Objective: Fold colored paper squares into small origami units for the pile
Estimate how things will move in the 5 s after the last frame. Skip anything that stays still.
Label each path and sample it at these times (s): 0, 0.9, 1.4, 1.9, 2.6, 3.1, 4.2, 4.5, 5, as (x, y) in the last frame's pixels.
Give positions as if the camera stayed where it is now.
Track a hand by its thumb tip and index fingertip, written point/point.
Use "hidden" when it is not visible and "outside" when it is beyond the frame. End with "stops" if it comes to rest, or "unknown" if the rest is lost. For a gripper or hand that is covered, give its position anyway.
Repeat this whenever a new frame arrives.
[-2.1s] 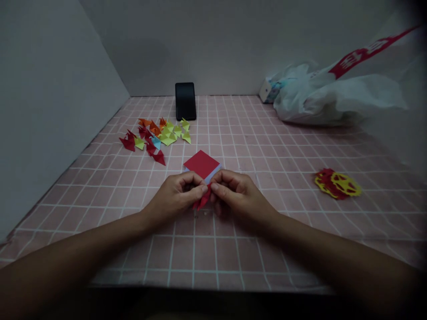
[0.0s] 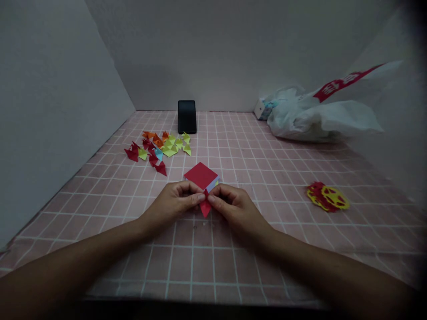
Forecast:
small folded red origami paper: (206, 204) (204, 204) (204, 203) (209, 199) (207, 197) (207, 194) stops
left hand: (207, 196)/(204, 199) (206, 202)/(204, 196) (205, 202)/(203, 195) (206, 205)/(208, 196) (206, 198)/(203, 195) (202, 198)/(201, 196) (208, 194)/(202, 193) (209, 198)/(203, 198) (205, 195)/(201, 195)
right hand: (207, 198)/(210, 206) (207, 198)/(208, 205) (207, 200)/(209, 204) (208, 195)/(214, 200) (206, 197)/(212, 201) (206, 199)/(211, 201) (208, 193)/(216, 197) (208, 193)/(211, 194) (207, 196)/(210, 193)

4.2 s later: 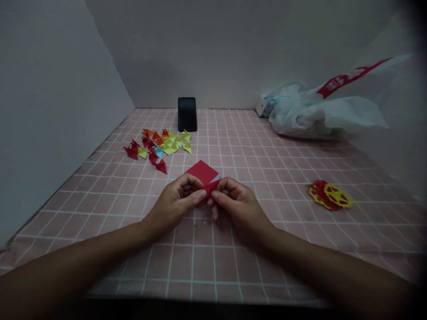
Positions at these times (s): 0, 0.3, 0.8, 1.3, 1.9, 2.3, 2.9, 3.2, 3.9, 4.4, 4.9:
small folded red origami paper: (209, 189) (209, 192) (210, 190) (207, 189) (208, 193) (207, 196) (207, 200) (208, 200) stops
left hand: (208, 192)/(203, 191) (209, 197)/(204, 197) (205, 194)/(201, 194) (204, 190)/(195, 180) (203, 191)/(200, 190) (201, 193)/(202, 195) (202, 196)/(201, 199) (205, 196)/(202, 195) (204, 197)/(199, 197) (204, 196)/(198, 194) (205, 193)/(202, 198)
right hand: (209, 191)/(216, 195) (209, 191)/(211, 193) (208, 194)/(211, 191) (210, 192)/(216, 197) (211, 190)/(212, 198) (211, 195)/(211, 202) (211, 197)/(215, 208) (213, 196)/(215, 208) (211, 196)/(216, 208) (208, 198)/(214, 206) (208, 196)/(212, 208)

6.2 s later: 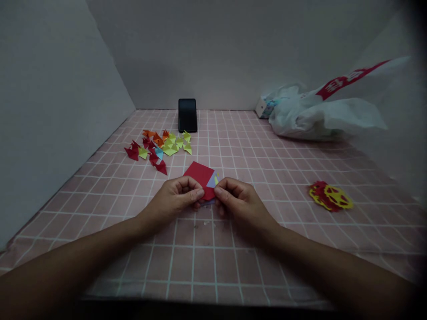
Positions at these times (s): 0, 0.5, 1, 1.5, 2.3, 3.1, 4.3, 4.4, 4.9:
left hand: (206, 192)/(201, 196) (209, 197)/(201, 198) (208, 194)/(203, 201) (209, 198)/(205, 202) (211, 201)/(205, 202) (210, 201)/(204, 207) (205, 195)/(203, 201) (205, 193)/(205, 197) (206, 193)/(203, 190)
right hand: (212, 188)/(218, 199) (209, 195)/(215, 199) (211, 190)/(212, 203) (208, 196)/(215, 196) (209, 193)/(213, 195) (210, 194)/(215, 208) (208, 193)/(212, 205) (208, 195)/(214, 206) (207, 198)/(211, 207)

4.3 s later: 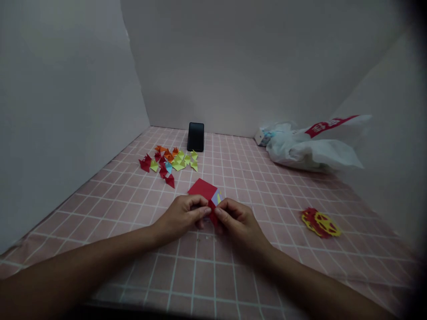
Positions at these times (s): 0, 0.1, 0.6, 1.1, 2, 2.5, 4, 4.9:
small folded red origami paper: (213, 213) (212, 212) (211, 211) (211, 214) (212, 221) stops
left hand: (211, 210)/(208, 215) (211, 207)/(210, 211) (212, 208)/(209, 205) (212, 211)/(207, 211) (210, 218)/(207, 220) (213, 212)/(212, 215) (217, 219)/(210, 226) (216, 219)/(210, 225)

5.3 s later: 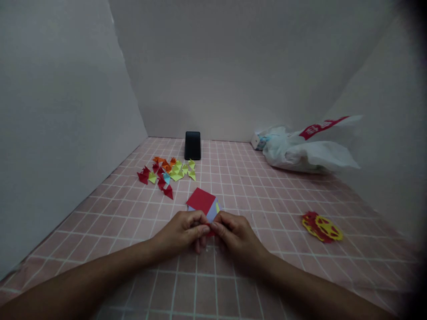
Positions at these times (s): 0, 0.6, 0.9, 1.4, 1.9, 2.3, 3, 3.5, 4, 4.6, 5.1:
small folded red origami paper: (209, 229) (210, 221) (210, 226) (210, 218) (211, 219) (211, 221) (213, 217) (208, 217) (207, 215) (209, 218) (212, 219)
left hand: (212, 229)/(207, 233) (208, 217)/(201, 226) (211, 223)/(205, 233) (210, 212)/(207, 225) (210, 219)/(207, 223) (207, 222)/(207, 222) (206, 221)/(210, 217) (207, 216)/(207, 220) (215, 222)/(208, 218) (206, 221)/(208, 212) (208, 223)/(211, 223)
right hand: (210, 222)/(217, 237) (214, 215)/(221, 228) (212, 218)/(219, 232) (212, 216)/(211, 221) (213, 219)/(217, 226) (213, 222)/(217, 229) (214, 215)/(213, 221) (212, 223)/(214, 225) (210, 221)/(214, 224) (210, 222)/(214, 228) (211, 226)/(213, 230)

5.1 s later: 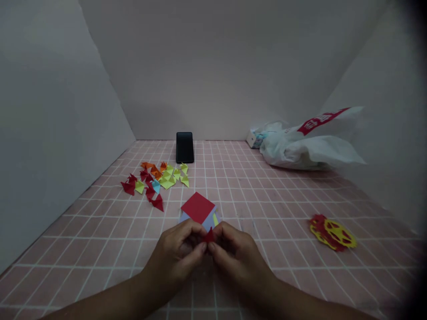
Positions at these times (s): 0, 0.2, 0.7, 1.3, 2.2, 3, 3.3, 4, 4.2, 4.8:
right hand: (207, 246)/(210, 251) (208, 246)/(208, 246) (212, 246)/(211, 247) (217, 248)/(214, 258) (213, 241)/(214, 247) (208, 238)/(217, 244) (208, 244)/(213, 248) (214, 242)/(211, 253) (213, 242)/(211, 251) (208, 241)/(211, 249)

